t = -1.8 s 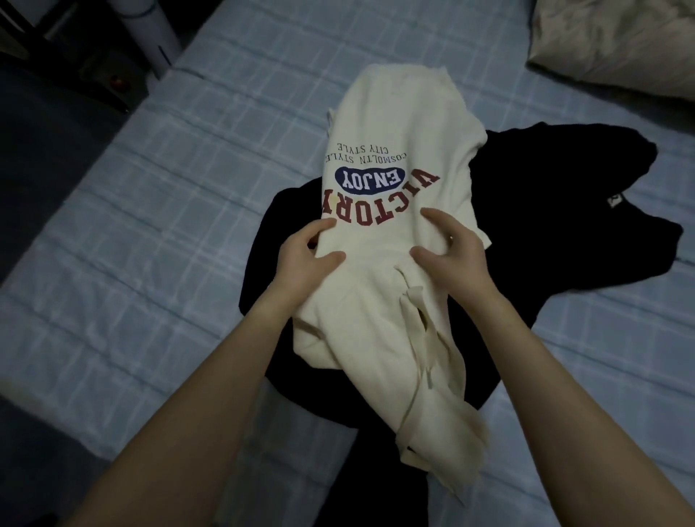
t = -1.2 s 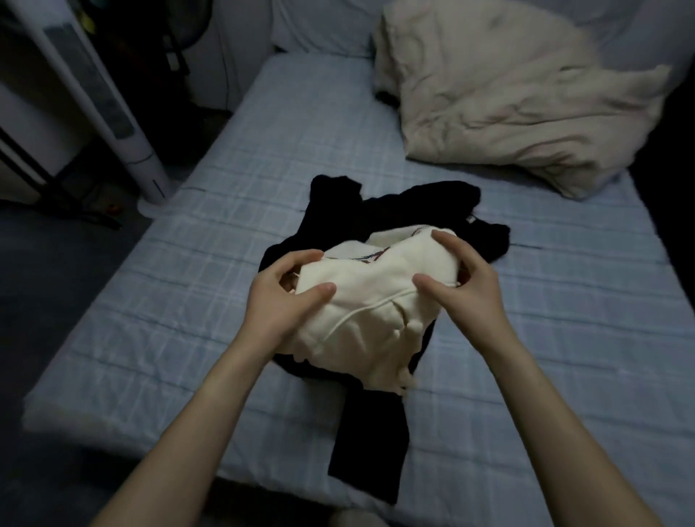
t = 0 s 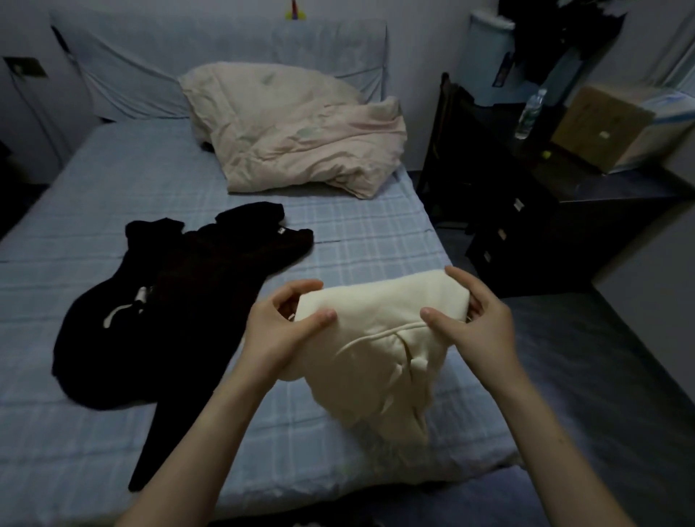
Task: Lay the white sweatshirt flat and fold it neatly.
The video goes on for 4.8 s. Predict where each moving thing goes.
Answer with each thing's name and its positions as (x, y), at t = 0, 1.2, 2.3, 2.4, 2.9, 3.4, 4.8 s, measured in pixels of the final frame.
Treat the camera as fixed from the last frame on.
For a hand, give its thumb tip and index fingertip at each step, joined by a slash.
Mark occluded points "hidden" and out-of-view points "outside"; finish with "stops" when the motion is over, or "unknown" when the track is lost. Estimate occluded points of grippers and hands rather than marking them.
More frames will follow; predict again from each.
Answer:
white hooded sweatshirt with VICTORY print: (375, 321) (371, 230) (365, 334) (365, 338) (366, 330) (367, 337) (374, 357)
left hand: (335, 312)/(322, 286) (347, 233)/(335, 217) (362, 332)/(354, 316) (361, 335)/(354, 320) (354, 339)/(348, 325) (360, 411)/(336, 398) (376, 452)/(363, 421)
right hand: (422, 314)/(444, 270) (401, 237)/(413, 216) (370, 331)/(368, 315) (370, 336)/(368, 318) (389, 337)/(388, 324) (404, 409)/(410, 370) (414, 433)/(418, 401)

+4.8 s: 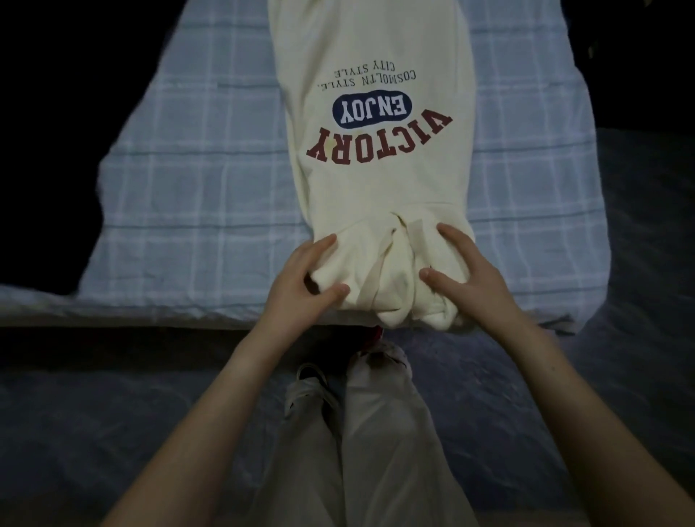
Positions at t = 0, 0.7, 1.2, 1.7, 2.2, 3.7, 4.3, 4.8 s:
white hooded sweatshirt with VICTORY print: (375, 120) (378, 121) (382, 114) (382, 111) (369, 118) (412, 112) (394, 118) (412, 104)
left hand: (348, 287)/(335, 239) (366, 242)/(351, 197) (406, 178)/(406, 164) (438, 128)/(450, 90) (362, 119)/(368, 82) (499, 93)/(511, 69) (456, 108)/(467, 86) (481, 85)/(482, 81)
right hand: (420, 269)/(439, 222) (439, 232)/(456, 192) (452, 193)/(476, 168) (437, 174)/(452, 151) (427, 146)/(427, 132) (553, 150)/(569, 135) (529, 80)/(525, 78) (618, 68)/(614, 66)

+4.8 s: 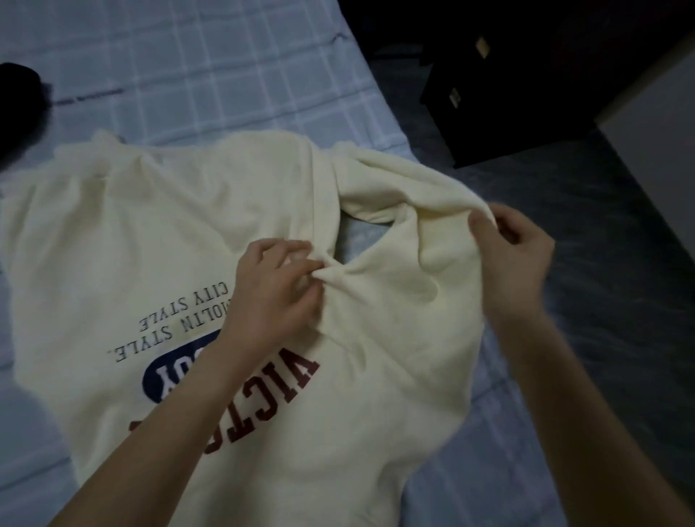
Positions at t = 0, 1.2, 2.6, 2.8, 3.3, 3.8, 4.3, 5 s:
white hooded sweatshirt with VICTORY print: (228, 348) (290, 334) (227, 349) (227, 349) (203, 365) (251, 338) (232, 338) (150, 394)
left hand: (318, 278)/(321, 263) (468, 252)/(465, 251) (116, 413)/(106, 364) (107, 415)/(94, 369) (54, 384)/(30, 337) (153, 331)/(165, 295) (80, 351)/(56, 316) outside
right hand: (474, 218)/(469, 215) (551, 305)/(583, 290) (173, 400)/(170, 345) (145, 405)/(136, 358) (90, 416)/(93, 388) (204, 367)/(198, 338) (150, 391)/(147, 340) (67, 434)/(52, 378)

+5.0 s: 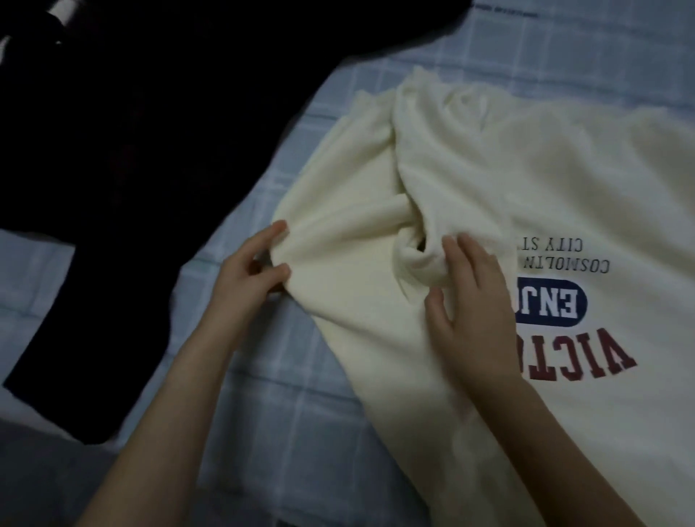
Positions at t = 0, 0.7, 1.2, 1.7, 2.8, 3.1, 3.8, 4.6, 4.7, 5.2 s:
white hooded sweatshirt with VICTORY print: (527, 299) (466, 300) (362, 282) (332, 288) (394, 303) (416, 305) (540, 305) (519, 299) (520, 292) (508, 286)
left hand: (285, 267)/(283, 225) (227, 258)/(200, 207) (78, 178)/(16, 106) (72, 279)/(19, 247) (74, 272)/(44, 233) (61, 264)/(15, 217) (575, 246)/(594, 160) (516, 246)/(504, 207) (498, 249)/(487, 208) (530, 195)/(490, 158)
right hand: (438, 288)/(453, 239) (316, 259)/(311, 212) (239, 169)/(190, 116) (153, 267)/(140, 219) (205, 351)/(257, 308) (204, 324)/(253, 291) (529, 379)/(519, 376) (553, 241)/(591, 221) (579, 241)/(575, 237) (678, 210)/outside

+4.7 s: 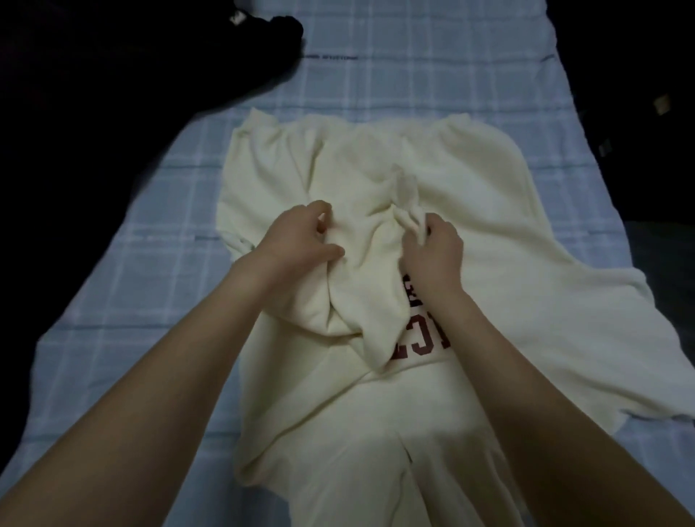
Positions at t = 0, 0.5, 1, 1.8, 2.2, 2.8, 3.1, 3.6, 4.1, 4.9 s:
white hooded sweatshirt with VICTORY print: (396, 288) (387, 285) (391, 291) (378, 285) (378, 285) (378, 285) (378, 285) (425, 294) (432, 300) (409, 298)
left hand: (342, 253)/(330, 219) (358, 202)/(328, 177) (291, 236)/(280, 205) (219, 274)/(213, 275) (280, 287)/(298, 245) (388, 299)/(403, 260) (442, 326)/(446, 303) (636, 440)/(626, 391) (607, 383)/(635, 371) (556, 335)/(546, 301)
right hand: (405, 232)/(405, 229) (466, 192)/(494, 162) (374, 293)/(386, 261) (236, 371)/(269, 327) (312, 291)/(336, 253) (451, 315)/(466, 276) (506, 342)/(518, 306) outside (672, 382)/outside (562, 354)/(646, 303)

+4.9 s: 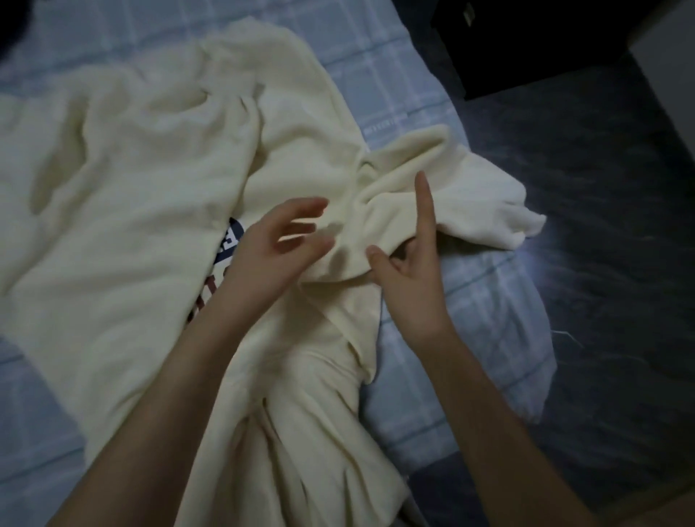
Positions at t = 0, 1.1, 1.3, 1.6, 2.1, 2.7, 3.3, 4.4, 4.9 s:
white hooded sweatshirt with VICTORY print: (223, 250) (227, 246) (224, 243) (210, 246) (214, 241) (210, 244) (208, 243) (218, 241) (218, 241)
left hand: (336, 238)/(330, 205) (284, 258)/(270, 218) (265, 248)/(264, 222) (183, 239)/(176, 226) (264, 243)/(261, 223) (205, 207)/(205, 196) (88, 213)/(89, 195) (161, 284)/(150, 242) (112, 376)/(60, 352)
right hand: (369, 252)/(417, 174) (348, 261)/(386, 209) (399, 236)/(448, 208) (312, 228)/(344, 175) (310, 268)/(335, 216) (362, 228)/(372, 205) (176, 160)/(168, 142) (214, 268)/(212, 223) (294, 303)/(287, 273)

